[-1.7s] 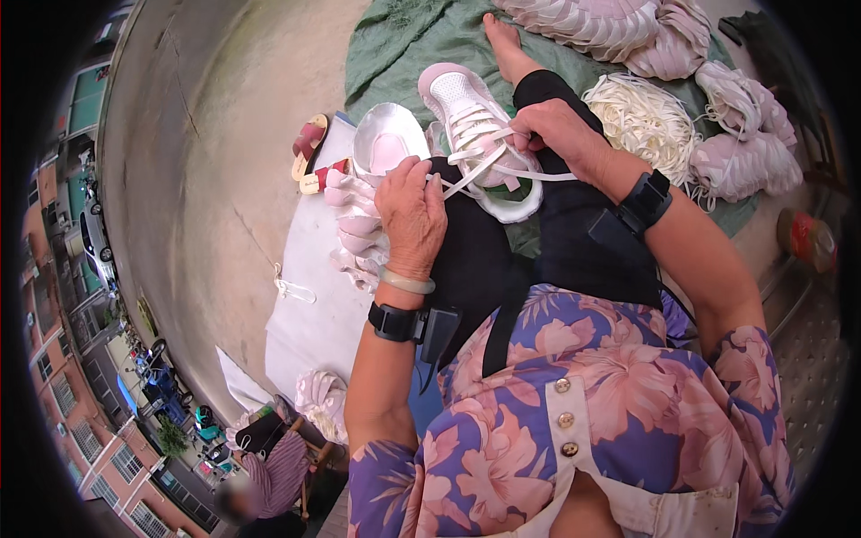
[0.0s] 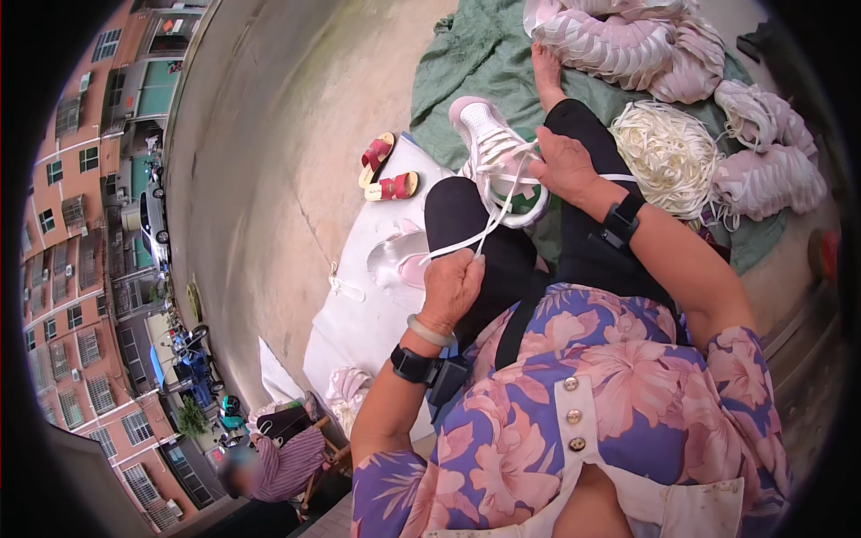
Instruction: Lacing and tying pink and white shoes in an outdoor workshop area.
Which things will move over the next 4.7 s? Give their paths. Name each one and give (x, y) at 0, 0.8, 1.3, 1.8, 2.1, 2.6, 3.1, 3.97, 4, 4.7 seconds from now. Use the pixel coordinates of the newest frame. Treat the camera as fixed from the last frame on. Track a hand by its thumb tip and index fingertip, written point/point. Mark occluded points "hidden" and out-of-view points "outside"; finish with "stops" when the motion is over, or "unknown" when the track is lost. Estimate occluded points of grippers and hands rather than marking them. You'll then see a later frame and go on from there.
white shoelace: (503, 168) (504, 150) (507, 148) (507, 154) (504, 152) (503, 157) (494, 161) (507, 162) (509, 162) (482, 160)
left hand: (481, 257)/(468, 273) (499, 179)/(490, 188) (501, 182)/(480, 180) (514, 193)/(494, 172) (505, 191)/(498, 181) (469, 203)/(468, 201) (431, 211)/(435, 193) (490, 191)/(486, 171) (490, 192)/(488, 177) (370, 246)/(368, 246)
right hand: (534, 166)/(544, 147) (529, 153)/(538, 136) (524, 128)/(532, 143) (518, 169)/(519, 138) (523, 172)/(522, 133) (529, 170)/(527, 138) (529, 172)/(536, 150) (571, 181)/(573, 166) (563, 184)/(563, 164) (549, 192)/(543, 170)

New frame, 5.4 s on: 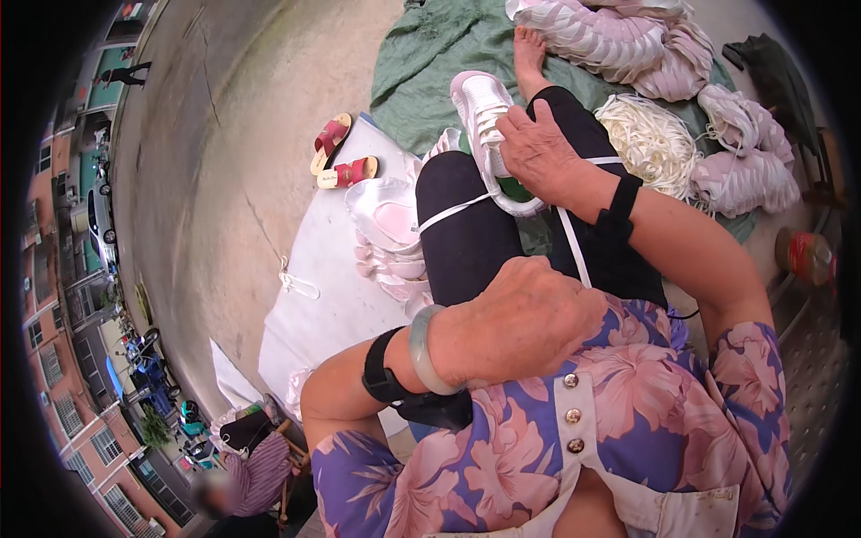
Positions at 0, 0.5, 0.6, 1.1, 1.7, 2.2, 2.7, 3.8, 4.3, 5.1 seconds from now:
white shoelace: (565, 226) (524, 146) (524, 146) (505, 142) (511, 134) (505, 140) (507, 141) (501, 141) (501, 138) (501, 130)
left hand: (578, 325)/(582, 318) (411, 284)/(409, 285) (380, 271)/(379, 273) (308, 271)/(305, 271) (296, 256)/(289, 253) (309, 273)/(308, 271) (298, 206)/(307, 217) (459, 160)/(465, 171) (461, 147)/(463, 159) (465, 144)/(460, 146)
right hand: (526, 158)/(523, 149) (609, 146)/(615, 139) (630, 155)/(636, 150) (680, 149)/(682, 145) (693, 98)/(698, 103) (710, 164)/(710, 158) (668, 98)/(673, 111) (526, 142)/(534, 144) (506, 179)/(506, 178) (498, 165)/(492, 169)

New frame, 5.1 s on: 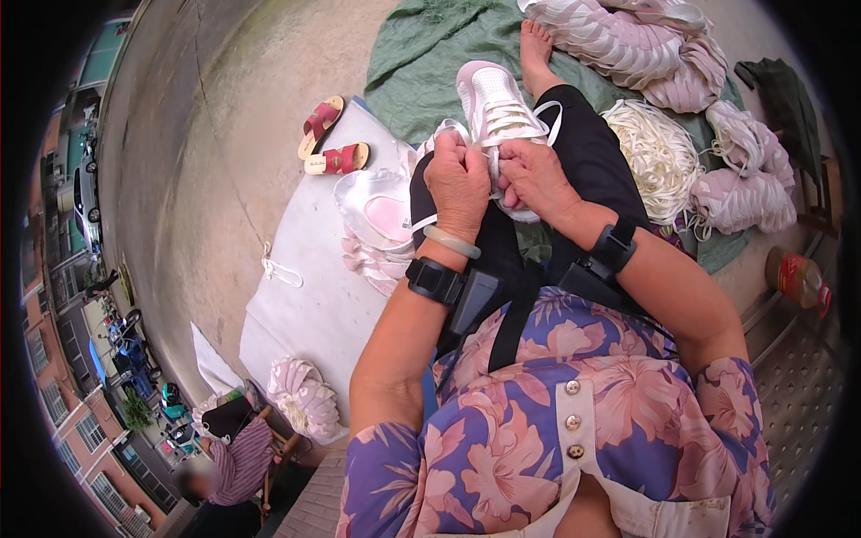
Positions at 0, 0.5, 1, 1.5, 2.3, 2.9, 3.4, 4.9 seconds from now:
white shoelace: (511, 130) (516, 139) (514, 148) (518, 153) (515, 120) (509, 145) stops
left hand: (472, 143)/(465, 143) (478, 144)/(477, 153) (493, 164)/(481, 144) (482, 153)/(473, 138) (527, 142)/(523, 141) (382, 252)/(380, 257) (460, 146)/(459, 131) (463, 138)/(460, 134)
right hand: (505, 167)/(498, 171) (524, 178)/(526, 177) (543, 165)/(545, 167) (605, 176)/(609, 176) (541, 158)/(547, 145) (553, 165)/(556, 153) (551, 132)/(558, 117) (547, 131)/(553, 142)

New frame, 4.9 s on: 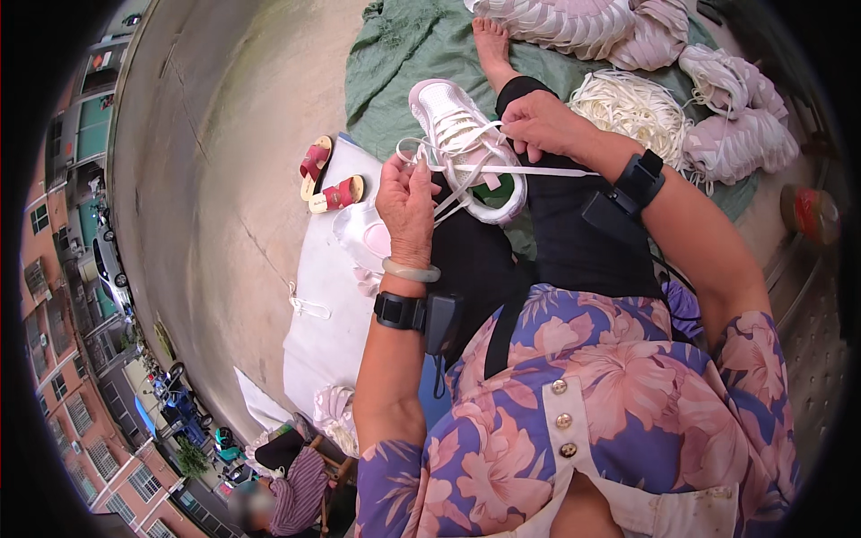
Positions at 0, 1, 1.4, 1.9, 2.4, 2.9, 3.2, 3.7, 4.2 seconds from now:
left hand: (420, 160)/(419, 155) (387, 160)/(392, 158) (390, 154)/(395, 151) (391, 151)/(413, 147) (439, 154)/(438, 151) (431, 140)/(425, 141) (438, 152)/(430, 162) (411, 144)/(409, 147) (407, 149)/(402, 152)
right hand: (500, 130)/(511, 139) (497, 104)/(501, 109) (493, 94)/(498, 90) (485, 107)/(501, 120) (492, 130)/(497, 135) (476, 112)/(482, 108) (481, 131)/(497, 134) (489, 108)/(502, 107) (495, 103)/(499, 95)

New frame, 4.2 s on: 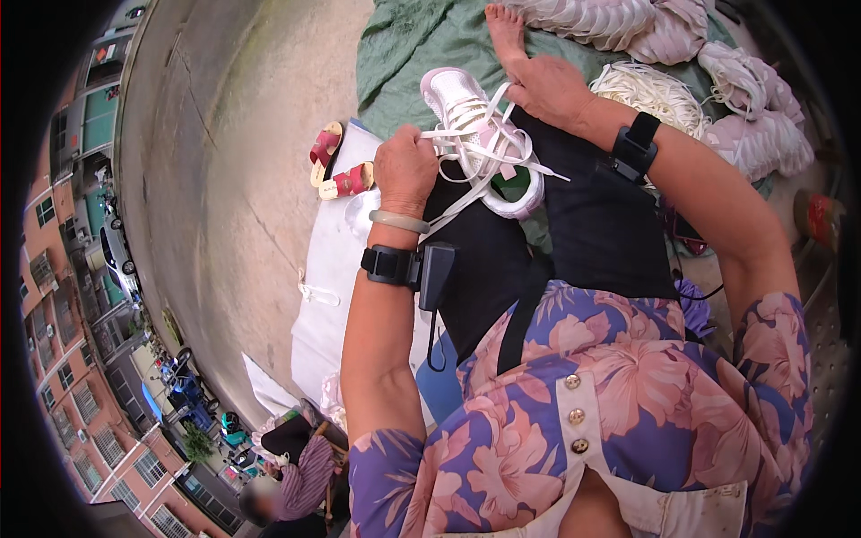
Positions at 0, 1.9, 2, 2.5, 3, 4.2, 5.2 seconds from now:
pink and white unlaced shoe upper: (358, 211) (372, 230) (351, 242) (374, 245) (421, 186) (499, 164) (487, 144)
left hand: (422, 136)/(417, 139) (344, 242)/(340, 247) (316, 268)/(310, 265) (352, 293)/(314, 266) (440, 267)/(431, 243) (483, 217)/(486, 238) (489, 196)/(477, 200)
right hand: (515, 91)/(518, 83) (543, 82)/(537, 77) (535, 82)/(529, 76) (416, 322)/(413, 300) (448, 201)/(438, 204) (561, 147)/(556, 129) (507, 142)/(519, 114)

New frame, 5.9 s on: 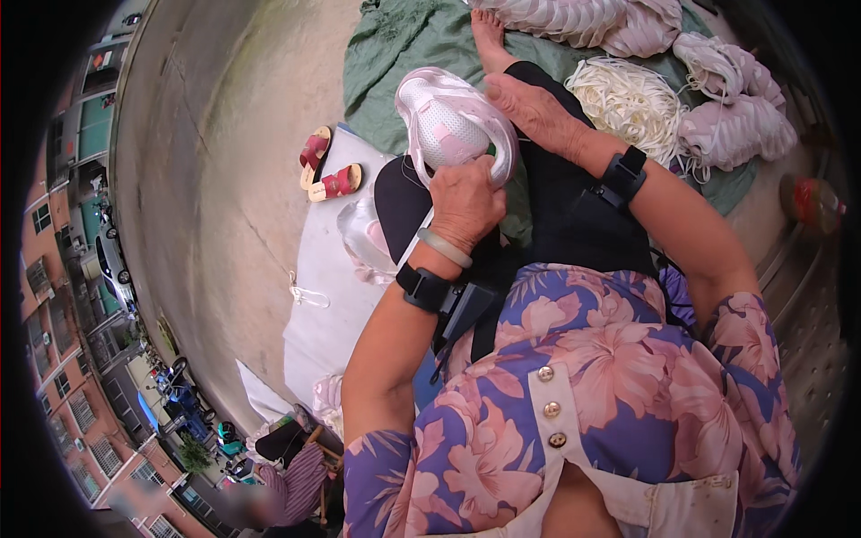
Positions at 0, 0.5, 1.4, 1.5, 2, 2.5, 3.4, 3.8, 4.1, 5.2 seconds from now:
pink and white laced shoe upper: hidden hidden hidden hidden (430, 148) (411, 177) (388, 170) hidden hidden hidden
pink and white unlaced shoe upper: (455, 128) (365, 169) (359, 175) (368, 171) (399, 217) (377, 237) (352, 235) (387, 239) (410, 253) (492, 218)
green plastic bottle with blue cap: (455, 176) (455, 176) (455, 176) (455, 176) (455, 176) (455, 176) (441, 219) (470, 285) (486, 292) hidden
left hand: (495, 187)/(492, 168) (407, 213)/(386, 188) (397, 206)/(379, 186) (407, 210)/(386, 187) (425, 279)/(428, 247) (411, 270)/(391, 248) (371, 253)/(357, 229) (408, 274)/(395, 247) (439, 302)/(429, 275) (524, 278)/(528, 268)
right hand: (489, 94)/(490, 91) (516, 120)/(515, 125) (538, 174)/(541, 182) (515, 166)/(518, 175) (512, 192)/(503, 203) (542, 205)/(541, 208) (493, 194)/(485, 161) (508, 249)/(503, 213) (529, 215)/(528, 199) (538, 256)/(545, 236)

